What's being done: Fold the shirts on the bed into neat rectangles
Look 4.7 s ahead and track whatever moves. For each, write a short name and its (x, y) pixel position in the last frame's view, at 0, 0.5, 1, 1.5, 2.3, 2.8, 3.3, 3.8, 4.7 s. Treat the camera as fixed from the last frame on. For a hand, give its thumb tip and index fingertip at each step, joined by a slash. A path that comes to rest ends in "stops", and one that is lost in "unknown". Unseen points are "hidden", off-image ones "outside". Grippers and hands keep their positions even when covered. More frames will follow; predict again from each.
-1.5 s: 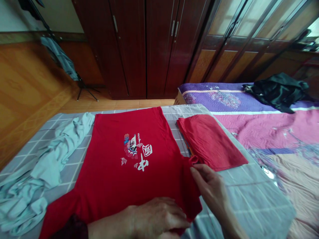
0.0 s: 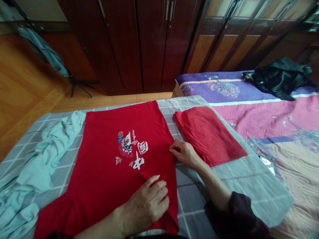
left hand: (165, 202)/(169, 201) (184, 216)/(178, 217) (178, 201)/(183, 192) (176, 204)/(179, 174) (174, 182)/(179, 171) (179, 206)/(179, 171) (71, 204)/(72, 187) (34, 232)/(27, 231) (95, 174)/(95, 171)
right hand: (171, 149)/(168, 151) (172, 148)/(170, 150) (168, 149)/(167, 145) (154, 142)/(160, 129) (152, 107)/(159, 102) (150, 155)/(150, 140) (142, 186)/(134, 166) outside outside

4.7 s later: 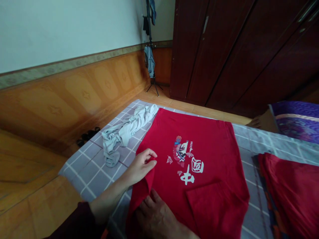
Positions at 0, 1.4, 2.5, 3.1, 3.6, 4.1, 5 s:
red printed T-shirt: (185, 169) (187, 169) (181, 185) (180, 181) (184, 161) (187, 138) (185, 151)
left hand: (157, 162)/(157, 159) (148, 161)/(151, 155) (137, 238)/(157, 208) (128, 213)/(147, 219) (151, 168)/(154, 172) (175, 112)/(174, 114) (133, 147)/(142, 152)
right hand: (135, 222)/(133, 210) (165, 174)/(162, 167) outside outside (231, 213)/(228, 220) (215, 119)/(217, 124) (265, 197)/(250, 196)

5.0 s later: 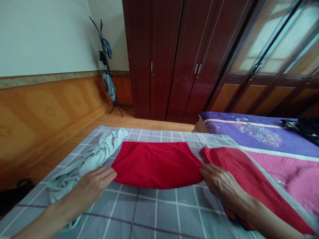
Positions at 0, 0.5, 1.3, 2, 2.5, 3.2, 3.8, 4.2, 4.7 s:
red printed T-shirt: (158, 165) (156, 182) (156, 182) (156, 182) (156, 182) (156, 182) (156, 182) (156, 184) (130, 186)
left hand: (104, 181)/(115, 184) (152, 205)/(161, 195) (157, 188)/(157, 164) (149, 171)/(152, 157) (153, 178)/(153, 156) (153, 210)/(154, 179) (127, 185)/(127, 169) (110, 171)/(113, 166) (108, 170)/(115, 168)
right hand: (207, 176)/(202, 181) (165, 208)/(158, 187) (160, 179)/(157, 165) (160, 174)/(159, 159) (160, 174)/(159, 158) (157, 206)/(153, 182) (198, 187)/(203, 178) (190, 180)/(188, 186) (126, 175)/(123, 172)

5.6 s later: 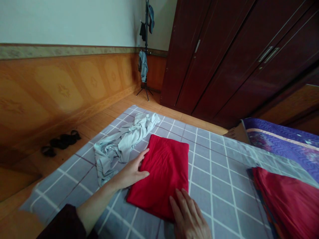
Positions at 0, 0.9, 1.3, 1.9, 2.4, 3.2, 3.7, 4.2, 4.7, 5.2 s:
left hand: (147, 172)/(149, 150) (141, 169)/(150, 154) outside/(205, 217) (188, 223)/(201, 213) (187, 218)/(197, 212) (187, 209)/(191, 207) (188, 217)/(199, 211) (189, 220)/(198, 198) (153, 182)/(153, 160) (189, 172)/(192, 158)

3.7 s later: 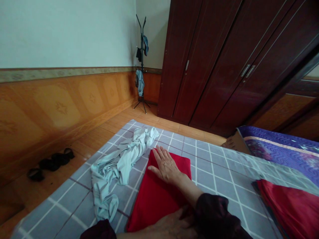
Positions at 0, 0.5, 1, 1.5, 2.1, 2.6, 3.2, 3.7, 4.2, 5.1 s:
red printed T-shirt: (162, 190) (162, 190) (162, 190) (162, 190) (161, 189) (184, 182) outside outside stops
pale gray-green T-shirt: (119, 163) (119, 163) (119, 163) (119, 163) (119, 163) (119, 163) (119, 163) (119, 163) (128, 157) (192, 179)
left hand: outside outside/(205, 222) (155, 206)/(154, 179) (192, 191)/(194, 174) (166, 160)/(160, 154) (189, 159)/(180, 150) outside (214, 160)/(213, 153) (150, 148)/(148, 145) (169, 154)/(167, 158)
right hand: (149, 169)/(153, 151) (180, 166)/(184, 155) outside/(186, 213) outside/(185, 213) outside/(196, 218) outside unknown

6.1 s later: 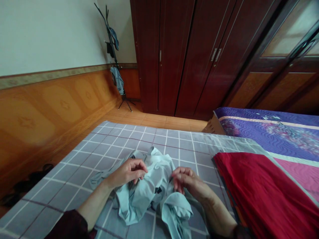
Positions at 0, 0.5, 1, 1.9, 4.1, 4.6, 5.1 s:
pale gray-green T-shirt: (149, 188) (147, 191) (151, 193) (136, 199) hidden hidden (173, 91)
left hand: (146, 171)/(146, 172) (166, 210)/(165, 179) (153, 221)/(157, 224) (118, 150)/(119, 147) unknown
right hand: (176, 177)/(172, 176) (163, 186)/(159, 184) (177, 170)/(176, 156) (176, 173)/(174, 172) unknown

